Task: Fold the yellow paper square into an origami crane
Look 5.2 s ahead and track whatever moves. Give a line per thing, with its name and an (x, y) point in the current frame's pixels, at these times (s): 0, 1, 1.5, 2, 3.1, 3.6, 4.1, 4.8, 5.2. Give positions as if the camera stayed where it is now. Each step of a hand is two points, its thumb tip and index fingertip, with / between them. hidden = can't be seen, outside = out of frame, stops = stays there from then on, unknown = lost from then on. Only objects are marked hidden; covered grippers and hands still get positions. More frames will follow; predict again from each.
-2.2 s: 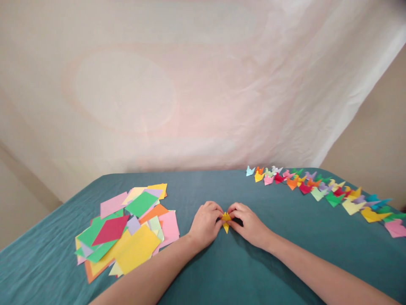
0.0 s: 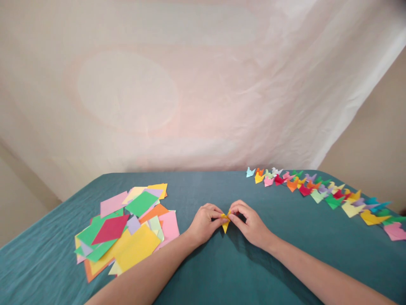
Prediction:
left hand: (229, 220)/(230, 224) (227, 217)/(228, 222) (226, 217)/(227, 222) (225, 216)/(223, 218) stops

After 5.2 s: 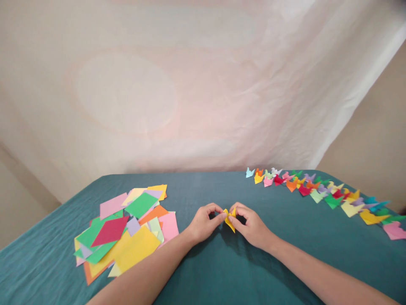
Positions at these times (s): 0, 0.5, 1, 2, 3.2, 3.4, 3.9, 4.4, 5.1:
left hand: (226, 215)/(226, 218) (227, 217)/(226, 219) (225, 216)/(224, 218) (226, 218)/(225, 218) (225, 222)/(225, 216) (222, 222)/(225, 214) (218, 223)/(225, 214) (221, 223)/(226, 217) (221, 222)/(224, 211)
right hand: (231, 217)/(234, 224) (231, 217)/(234, 224) (230, 218)/(229, 221) (231, 216)/(232, 220) (232, 225)/(230, 217) (232, 226)/(230, 217) (231, 222)/(228, 218) (231, 222)/(228, 217) (232, 215)/(231, 217)

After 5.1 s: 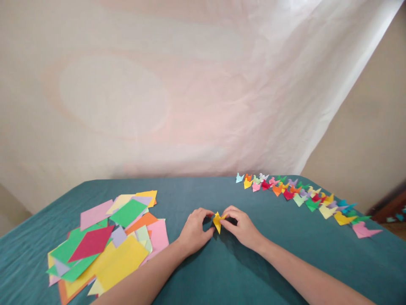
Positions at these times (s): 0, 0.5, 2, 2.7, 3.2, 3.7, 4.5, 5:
yellow origami crane: (218, 223) (216, 225) (217, 227) (216, 229) (236, 199) (266, 190) (266, 191) (266, 194)
left hand: (212, 228)/(215, 217) (218, 230)/(216, 232) (213, 232)/(218, 223) (203, 229)/(213, 215) stops
right hand: (223, 221)/(222, 224) (219, 226)/(219, 230) (218, 237)/(216, 224) (223, 225)/(220, 221) (243, 197)/(241, 200) (273, 189)/(270, 190) (272, 191)/(270, 192) (279, 187)/(277, 184)

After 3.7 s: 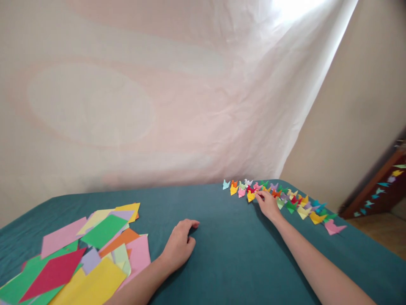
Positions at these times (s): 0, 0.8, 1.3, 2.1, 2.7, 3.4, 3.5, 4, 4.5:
lavender paper square: (124, 215) (124, 215) (124, 215) (124, 215) (124, 215) (121, 219) (119, 216) (108, 201) (157, 202)
left hand: (188, 239)/(200, 226) (188, 240)/(201, 228) (188, 241)/(201, 229) (183, 231)/(192, 228) (105, 218)/(107, 219) (109, 217)/(106, 223) (106, 212)/(104, 218) (94, 195)/(92, 196) (146, 188)/(146, 192)
right hand: (257, 195)/(255, 196) (256, 197)/(254, 198) (261, 193)/(260, 190) (217, 242)/(208, 251) (216, 242)/(207, 250) (216, 241)/(207, 249) (216, 241)/(207, 249) (217, 241)/(207, 248) (216, 239)/(206, 245)

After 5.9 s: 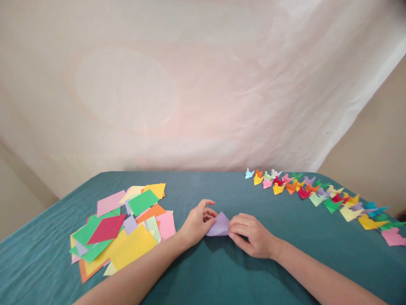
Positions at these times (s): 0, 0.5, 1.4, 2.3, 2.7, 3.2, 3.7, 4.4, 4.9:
left hand: (217, 221)/(216, 206) (212, 213)/(217, 208) (238, 264)/(232, 229) (237, 261)/(229, 227) unknown
right hand: (233, 235)/(231, 240) (230, 223)/(232, 231) (229, 220)/(227, 221) (231, 231)/(225, 228) (232, 232)/(224, 229) (232, 233)/(224, 226) (241, 241)/(230, 229) (238, 243)/(228, 233) (236, 245)/(227, 231)

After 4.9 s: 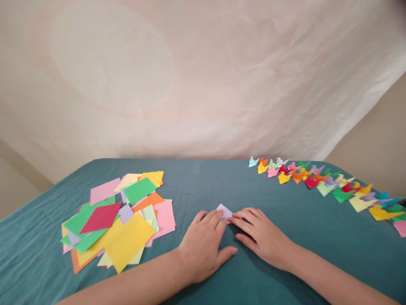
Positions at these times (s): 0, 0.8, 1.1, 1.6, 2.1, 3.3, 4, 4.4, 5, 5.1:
left hand: (239, 250)/(231, 222) (216, 236)/(228, 223) (217, 237)/(229, 223) (218, 238)/(226, 223) (218, 238)/(227, 224) (223, 238)/(232, 224) (210, 236)/(218, 228) (199, 237)/(207, 232) (204, 212)/(213, 203) (206, 213)/(214, 203)
right hand: (238, 236)/(228, 222) (235, 243)/(226, 223) (235, 246)/(225, 225) (239, 242)/(232, 227) (246, 235)/(240, 227) (242, 231)/(227, 224) (243, 231)/(229, 225) (242, 231)/(229, 226) (242, 226)/(230, 225) (236, 225)/(228, 223)

